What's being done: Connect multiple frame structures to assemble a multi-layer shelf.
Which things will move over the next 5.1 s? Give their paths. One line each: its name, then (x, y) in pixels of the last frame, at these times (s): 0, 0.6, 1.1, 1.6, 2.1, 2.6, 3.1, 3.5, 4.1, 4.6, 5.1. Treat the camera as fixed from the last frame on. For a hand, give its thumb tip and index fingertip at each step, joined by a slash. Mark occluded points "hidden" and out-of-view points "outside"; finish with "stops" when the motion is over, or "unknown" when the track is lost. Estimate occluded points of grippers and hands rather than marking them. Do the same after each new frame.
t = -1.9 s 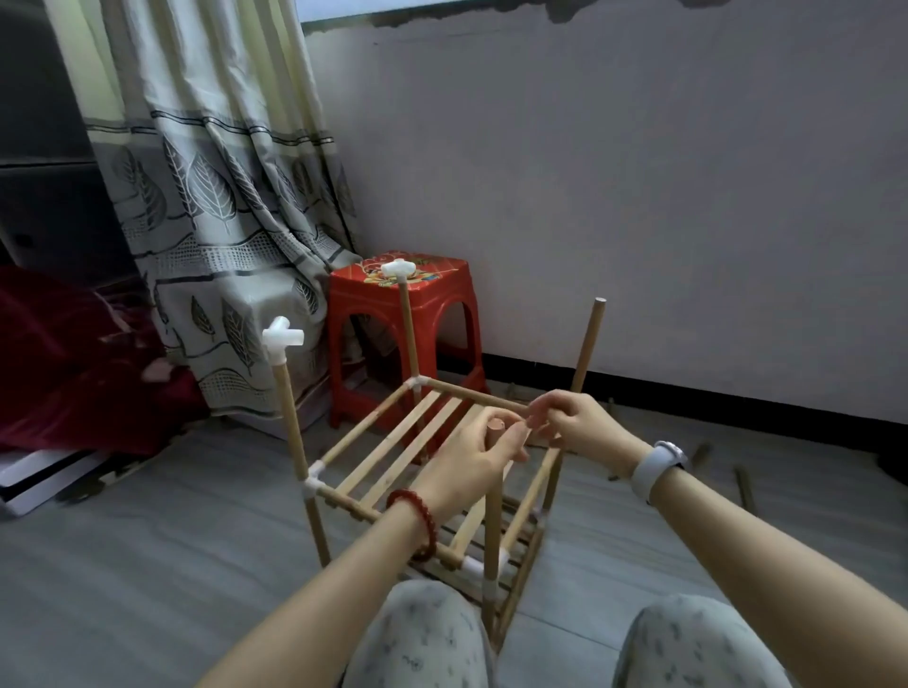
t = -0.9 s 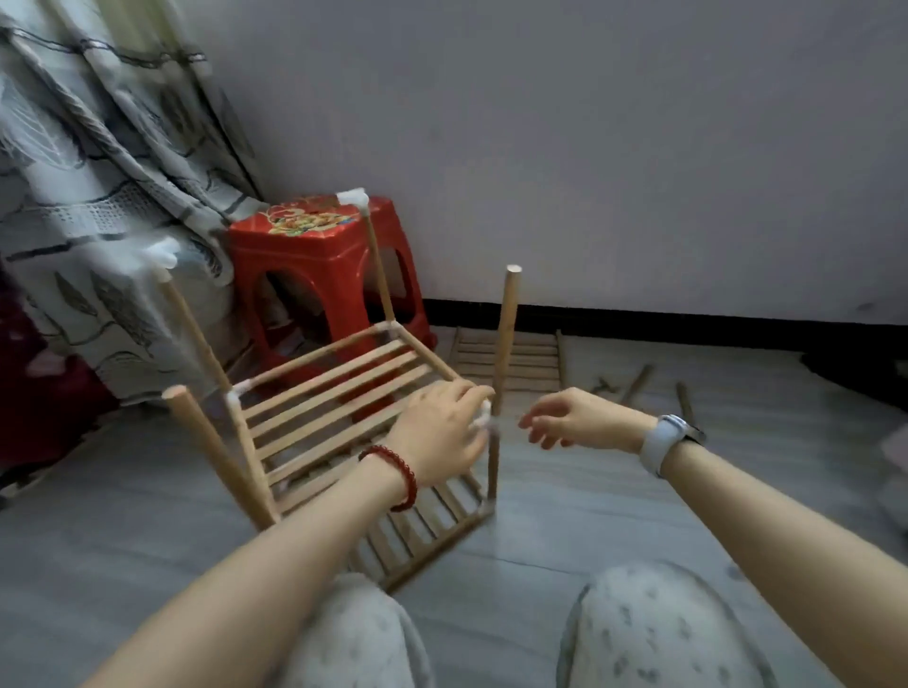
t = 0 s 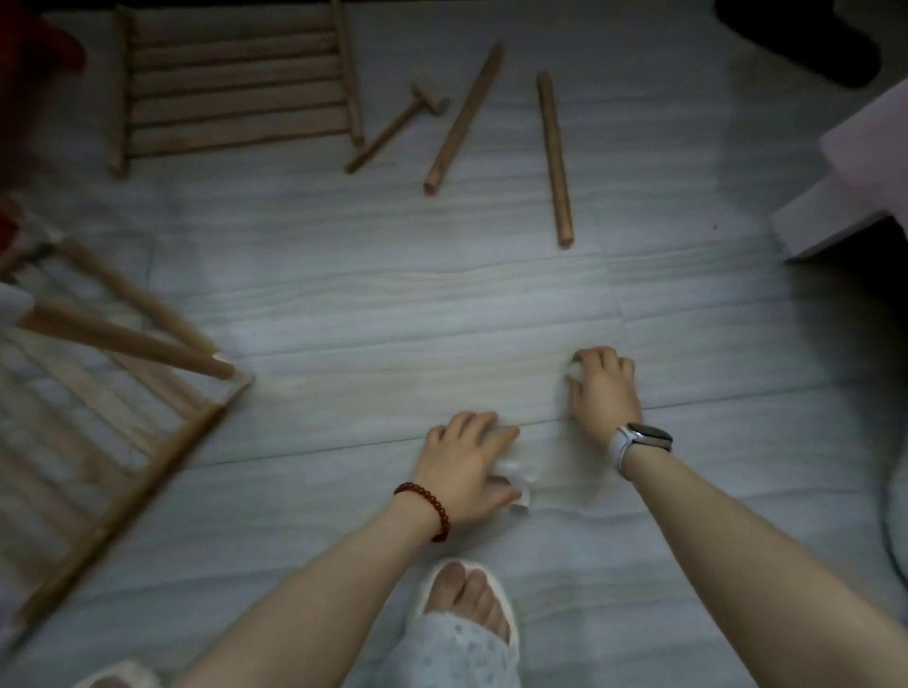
wooden shelf frame: (85, 426) (85, 426) (85, 426) outside hidden hidden hidden hidden hidden hidden hidden
white plastic corner connector: (575, 370) (466, 327) hidden hidden hidden hidden hidden hidden hidden hidden hidden
white plastic corner connector: (514, 485) (367, 423) hidden hidden hidden hidden hidden hidden hidden hidden hidden
left hand: (516, 481)/(515, 419) (375, 391)/(366, 388) unknown
right hand: (577, 378)/(580, 355) (480, 294)/(453, 301) unknown

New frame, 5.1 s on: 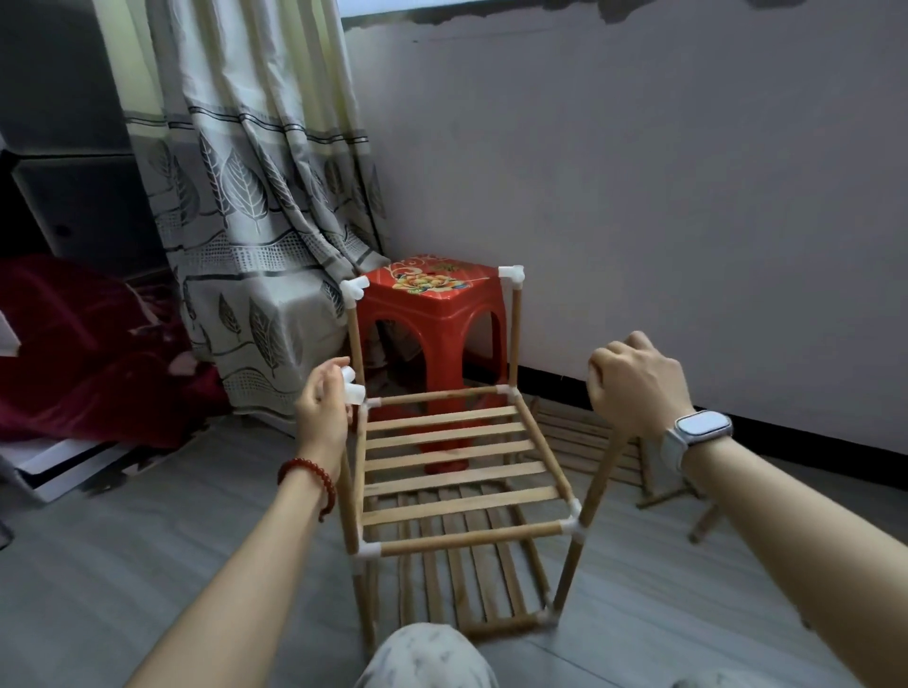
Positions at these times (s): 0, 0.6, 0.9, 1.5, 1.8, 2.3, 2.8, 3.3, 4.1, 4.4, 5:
white plastic corner connector: (350, 387) (344, 387) (348, 391) (341, 379) (326, 390) stops
slatted wooden shelf panel: (582, 443) (582, 443) (582, 443) (582, 443) (582, 443) (582, 443) (582, 443) (583, 441) (636, 443) (716, 432) (794, 317)
left hand: (332, 369)/(353, 362) (328, 375)/(339, 359) (331, 375)/(354, 360) (338, 367)/(323, 355) (526, 402)/(524, 386) (714, 527)/(707, 525) (638, 530)/(628, 520) (652, 489)/(631, 477) (682, 477)/(674, 471) (758, 491)/(751, 481) (793, 441)/(767, 417)
right hand: (595, 362)/(603, 372) (594, 359)/(606, 365) (594, 356)/(609, 380) (582, 358)/(594, 383) (653, 369)/(640, 357) (804, 566)/(789, 574) (696, 577)/(716, 556) (678, 589)/(719, 562) (721, 502)/(710, 514) (775, 443)/(767, 453) (855, 380)/(851, 382)

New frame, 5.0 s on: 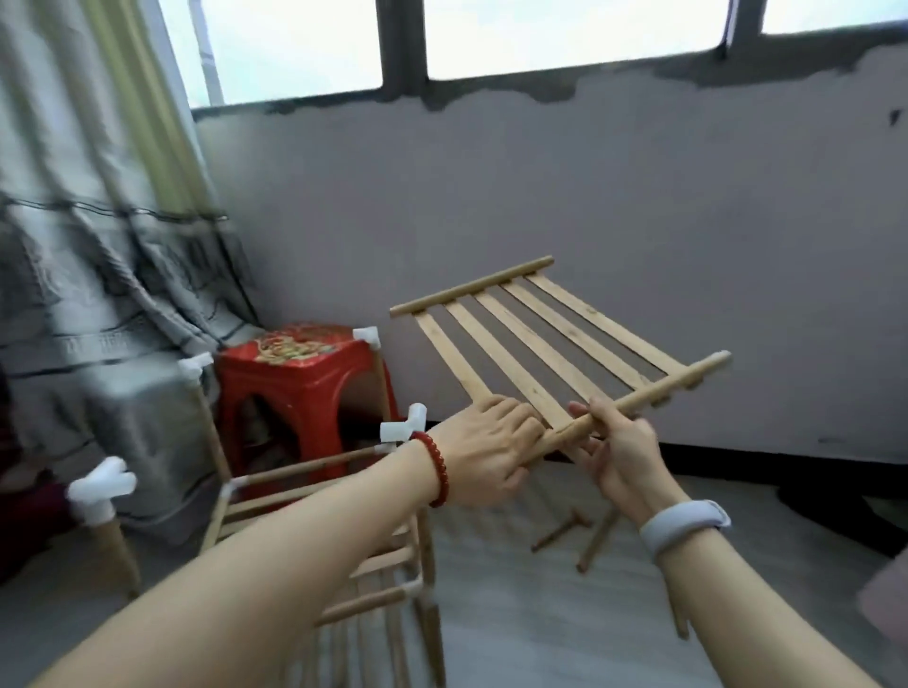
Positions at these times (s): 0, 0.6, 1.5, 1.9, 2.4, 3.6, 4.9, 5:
wooden shelf frame: (326, 546) (326, 546) (349, 574) (355, 558) (339, 568) (332, 589) (342, 593) (341, 594)
white plastic corner connector: (407, 426) (407, 426) (407, 426) (407, 426) (407, 426) (407, 426) (407, 426) (436, 405)
white plastic corner connector: (101, 488) (161, 496) (270, 510) (206, 513) (178, 529) (128, 562) hidden hidden
slatted wooden shelf panel: (546, 348) (355, 329) (325, 373) (303, 370) (306, 374) (265, 391) (302, 499) (301, 500)
left hand: (527, 463)/(523, 442) (143, 477)/(115, 416) (277, 505)/(256, 483) (216, 499)/(210, 484) (174, 517)/(174, 520) (106, 551)/(117, 549) (153, 513)/(160, 531) (157, 511)/(163, 531)
right hand: (586, 397)/(590, 399) (370, 389)/(380, 389) (402, 370)/(399, 369) (365, 412)/(357, 415) (324, 424)/(355, 406) (282, 446)/(318, 423) (407, 392)/(429, 380) (399, 404)/(422, 386)

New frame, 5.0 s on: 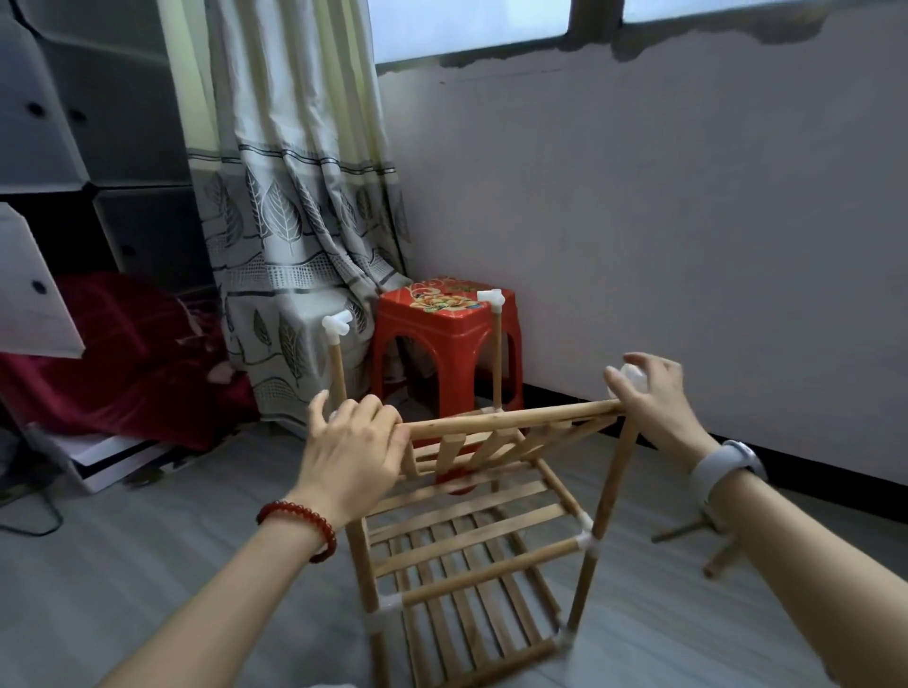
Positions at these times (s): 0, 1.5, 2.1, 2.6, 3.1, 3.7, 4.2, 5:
wooden shelf frame: (468, 532) (495, 501) (479, 514) (480, 525) (474, 509) (461, 514) (449, 505) (462, 504)
white plastic corner connector: (633, 377) (654, 373) (651, 397) (639, 403) (621, 394) (621, 402) (594, 394) (598, 342)
white plastic corner connector: hidden (317, 414) (317, 414) (317, 414) (317, 414) (317, 414) (298, 414) (370, 444)
slatted wooden shelf panel: (490, 440) (486, 413) (481, 425) (472, 429) (456, 419) (478, 424) (604, 423) (604, 423)
left hand: (405, 420)/(394, 438) (559, 406)/(550, 402) (541, 404)/(536, 392) (535, 421)/(532, 411) (530, 417)/(530, 411) (454, 394)/(453, 389) (307, 378)/(320, 397) (360, 396)/(380, 423)
right hand: (601, 369)/(617, 356) (643, 383)/(617, 358) (627, 384)/(613, 358) (612, 397)/(605, 401) (598, 390)/(592, 398) (602, 382)/(595, 395) (590, 383)/(571, 382) (611, 354)/(648, 348)

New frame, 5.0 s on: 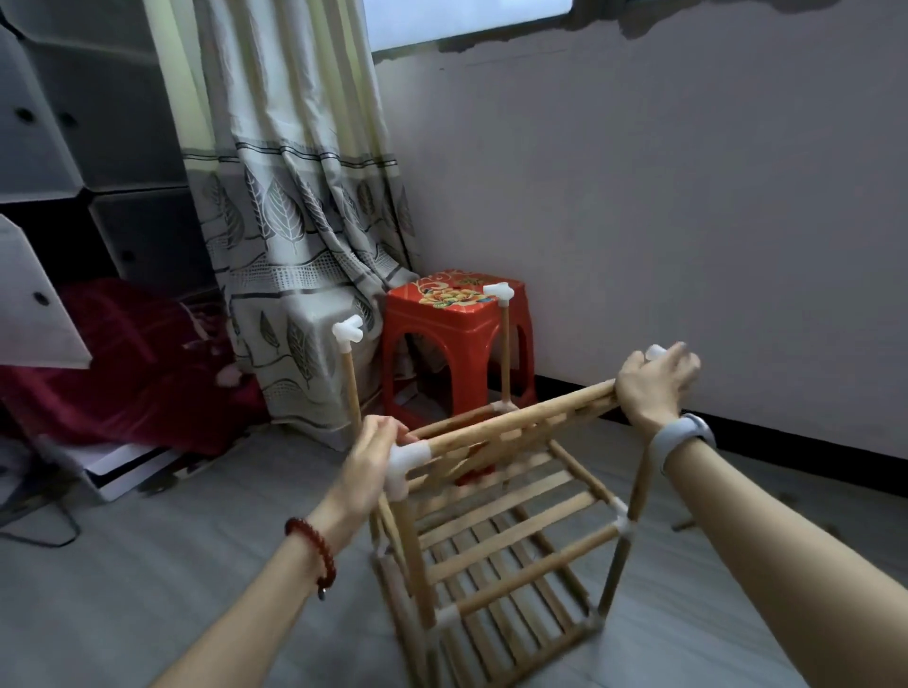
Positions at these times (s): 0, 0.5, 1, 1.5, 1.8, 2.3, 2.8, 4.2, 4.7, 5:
wooden shelf frame: (497, 518) (532, 568) (579, 552) (553, 579) (589, 546) (671, 544) (641, 518) stops
white plastic corner connector: (655, 353) (541, 296) stops
white plastic corner connector: (403, 464) (685, 459) (738, 312) stops
slatted wooden shelf panel: (504, 447) (504, 447) (504, 447) (504, 447) (504, 447) (504, 447) (629, 390) (685, 374) (699, 371) (708, 369)
left hand: (386, 411)/(407, 437) (734, 457)/(687, 427) (548, 401)/(547, 402) (487, 443)/(503, 447) (667, 443)/(672, 436) (642, 410)/(630, 419) (519, 401)/(540, 400) (508, 395)/(509, 403) (509, 379)/(508, 405) (516, 379)/(527, 407)
right hand: (642, 352)/(680, 344) (722, 397)/(695, 400) (646, 424)/(624, 424) (503, 469)/(503, 441) (701, 465)/(683, 438) (777, 451)/(763, 420) (597, 508)/(582, 479) (626, 429)/(622, 422) (629, 427)/(626, 421) (625, 436)/(636, 431)

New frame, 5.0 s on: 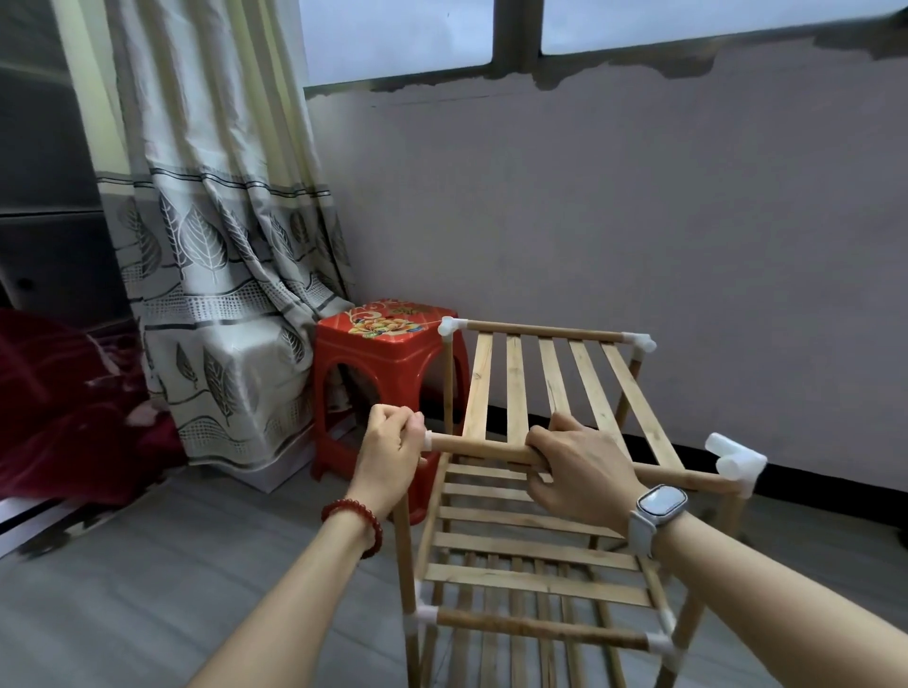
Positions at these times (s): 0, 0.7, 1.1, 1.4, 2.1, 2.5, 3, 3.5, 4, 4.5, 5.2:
wooden shelf frame: (532, 553) (512, 550) (520, 550) (552, 557) (579, 541) (572, 538) (565, 542) (561, 539) (547, 539) (517, 537) (443, 546)
slatted wooden shelf panel: (556, 397) (522, 388) (531, 391) (580, 395) (662, 380) (658, 377) (644, 382) (632, 375) (603, 374) (532, 376) (446, 385)
left hand: (415, 409)/(425, 438) (414, 418)/(423, 401) (410, 413)/(408, 400) (558, 434)/(558, 430) (704, 460)/(684, 447) (690, 448)/(678, 438) (688, 457)/(680, 445) (659, 463)/(652, 422) (657, 465)/(639, 435) (565, 451)/(559, 443) (396, 432)/(412, 401)
right hand: (517, 463)/(529, 457) (458, 462)/(475, 451) (463, 449)/(468, 451) (716, 392)/(697, 391) (702, 427)/(707, 446) (708, 420)/(710, 446) (705, 425)/(698, 439) (677, 429)/(680, 450) (680, 422)/(665, 444) (633, 417)/(596, 441) (486, 517)/(477, 527)

